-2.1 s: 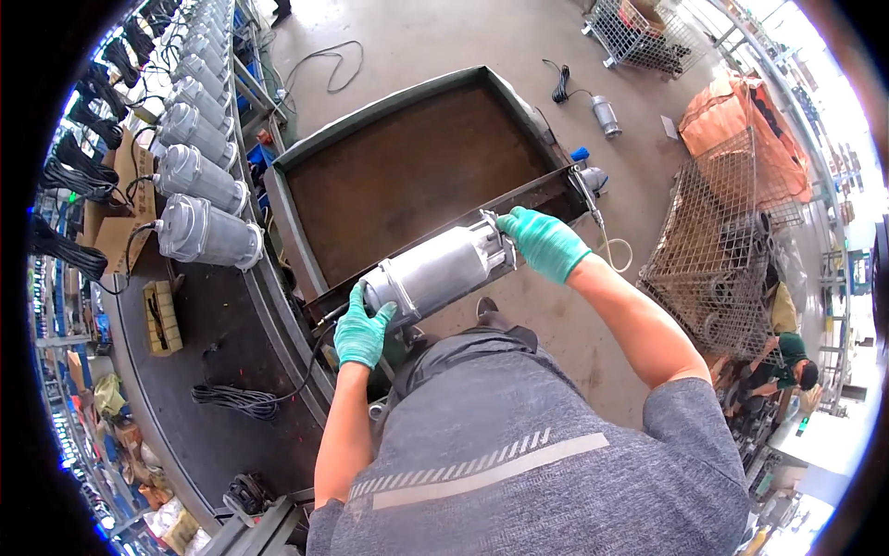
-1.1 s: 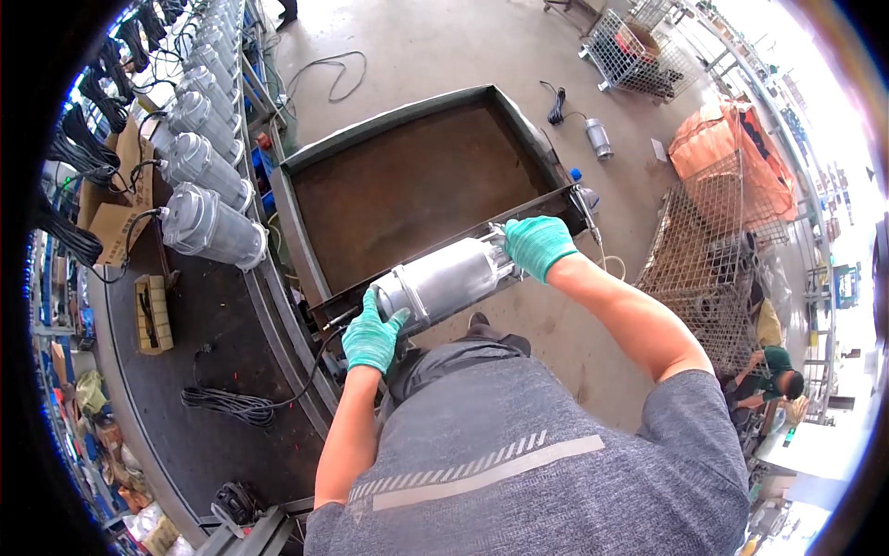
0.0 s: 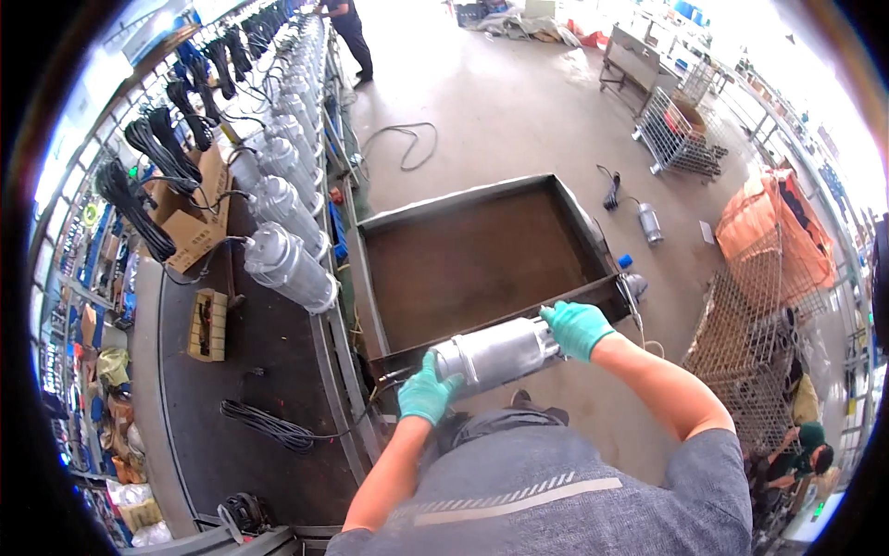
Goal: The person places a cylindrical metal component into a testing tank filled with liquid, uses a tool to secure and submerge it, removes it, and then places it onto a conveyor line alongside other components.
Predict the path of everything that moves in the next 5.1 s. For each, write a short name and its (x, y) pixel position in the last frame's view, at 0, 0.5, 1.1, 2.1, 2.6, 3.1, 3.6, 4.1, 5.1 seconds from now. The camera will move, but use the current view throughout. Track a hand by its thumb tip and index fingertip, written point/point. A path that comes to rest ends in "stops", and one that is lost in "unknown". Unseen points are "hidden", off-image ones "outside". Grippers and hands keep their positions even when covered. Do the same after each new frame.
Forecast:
metal air chuck with pale hose: (629, 299) (629, 299) (629, 299) (629, 299) (629, 299) (629, 299) (629, 299) (625, 302) (589, 326)
right hand: (558, 326)/(555, 316) (552, 329)/(554, 318) (559, 326)/(550, 315) (548, 330)/(542, 314) (539, 330)/(560, 313) (537, 327)/(547, 320) (535, 315)/(547, 316) (620, 323)/(638, 315) (551, 328)/(555, 318)

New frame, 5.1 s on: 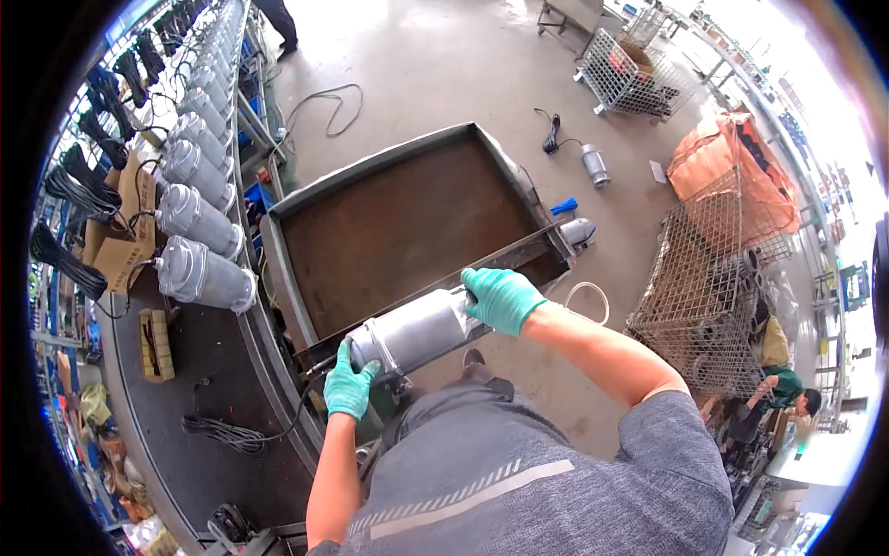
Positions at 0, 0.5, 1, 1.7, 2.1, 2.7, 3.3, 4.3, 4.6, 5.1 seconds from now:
silver cylindrical pump with black cable: (414, 334) (414, 331) (413, 330) (416, 327) (412, 337) (425, 324) (428, 321) (444, 306) (427, 328) (439, 313)
metal air chuck with pale hose: (511, 296) (522, 296) (521, 294) (557, 254) (557, 248) (565, 251) stops
metal socket wrench: hidden hidden hidden hidden hidden (318, 366) (333, 357) (356, 352) (350, 370) (357, 357)
left hand: (376, 365)/(346, 336) (379, 366)/(349, 336) (378, 365)/(350, 337) (373, 364)/(346, 334) (369, 369)/(341, 341) (317, 364)/(306, 357) (333, 361)/(324, 356) (348, 350)/(358, 360) (345, 369)/(351, 361) (356, 360)/(356, 347)
right hand: (470, 299)/(474, 288) (465, 299)/(473, 284) (464, 298)/(473, 282) (536, 266)/(535, 266) (554, 237)/(556, 236) (498, 310)/(486, 265) (472, 282)/(471, 273) (483, 268)/(483, 258) (472, 285)/(467, 277) (482, 274)/(480, 269)

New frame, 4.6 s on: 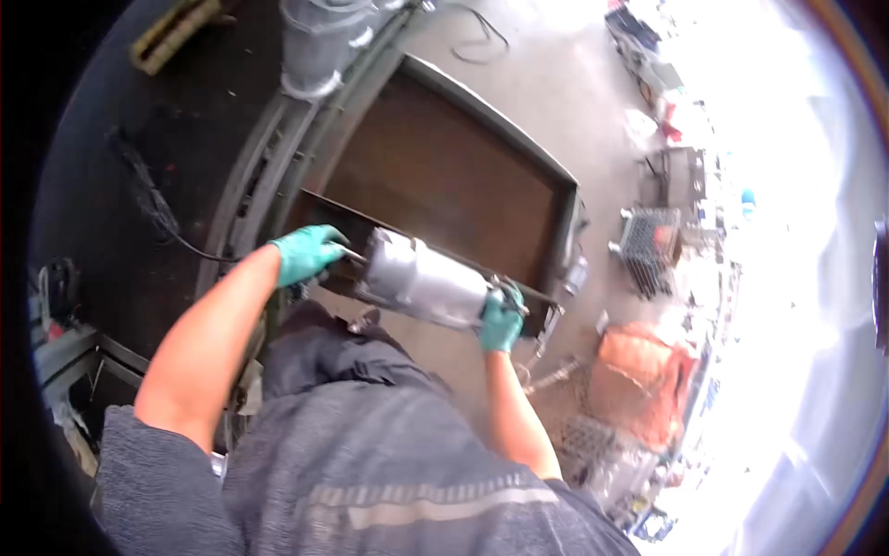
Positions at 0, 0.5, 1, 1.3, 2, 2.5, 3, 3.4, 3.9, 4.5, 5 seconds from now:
metal air chuck with pale hose: (549, 327) (549, 327) (549, 327) (549, 327) (549, 327) (549, 327) (549, 327) (549, 327) (549, 327) (555, 335) (527, 328)
metal socket wrench: (349, 253) (368, 250) (348, 245) (353, 245) (336, 240) (341, 238) (336, 241) (347, 244) (340, 246) (295, 229) hidden
left hand: (350, 249)/(354, 245) (368, 253)/(374, 240) (341, 255)/(352, 228) (351, 245)/(358, 235) (333, 248)/(346, 221) (349, 216)/(347, 230) (332, 253)/(323, 244) (342, 256)/(332, 236) (338, 252)/(328, 242) (299, 257)/(290, 221) (437, 320)/(429, 265)
right hand: (500, 294)/(501, 285) (511, 293)/(511, 288) (493, 291)/(502, 285) (492, 293)/(497, 287) (489, 289)/(495, 283) (492, 288)/(497, 282) (486, 289)/(494, 282) (501, 288)/(507, 282) (492, 293)/(504, 287) (536, 342)/(554, 341) (507, 337)/(508, 334)

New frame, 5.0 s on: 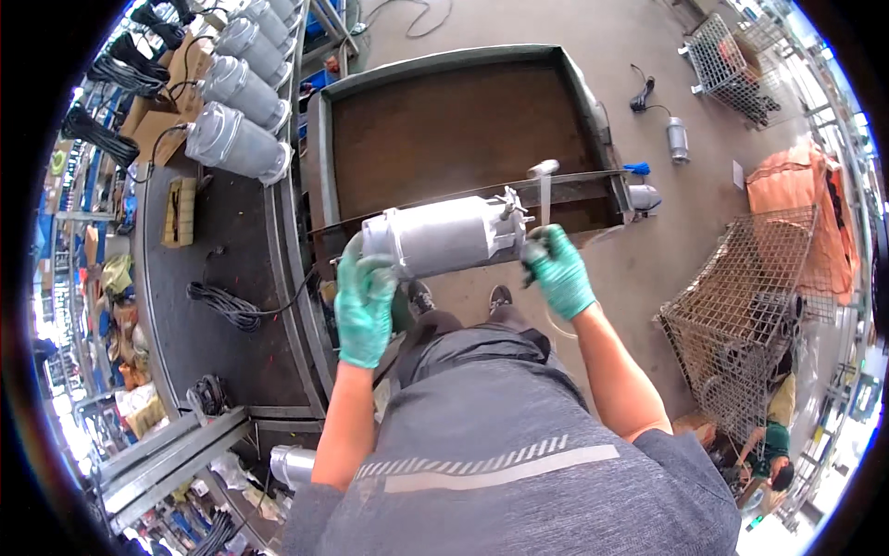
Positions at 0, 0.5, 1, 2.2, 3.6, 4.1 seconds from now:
metal air chuck with pale hose: (543, 222) (336, 299) (335, 280) (337, 276) (627, 210) (603, 193)
left hand: (390, 275)/(359, 237) (306, 265)/(317, 263) (329, 254)/(337, 261) (337, 255)/(344, 264) (307, 289)/(306, 280) (316, 289)/(308, 280)
right hand: (526, 246)/(529, 241) (500, 259)/(510, 239) (502, 217)/(504, 203) (512, 219)/(506, 210) (624, 230)/(633, 227) (516, 218)/(516, 193)

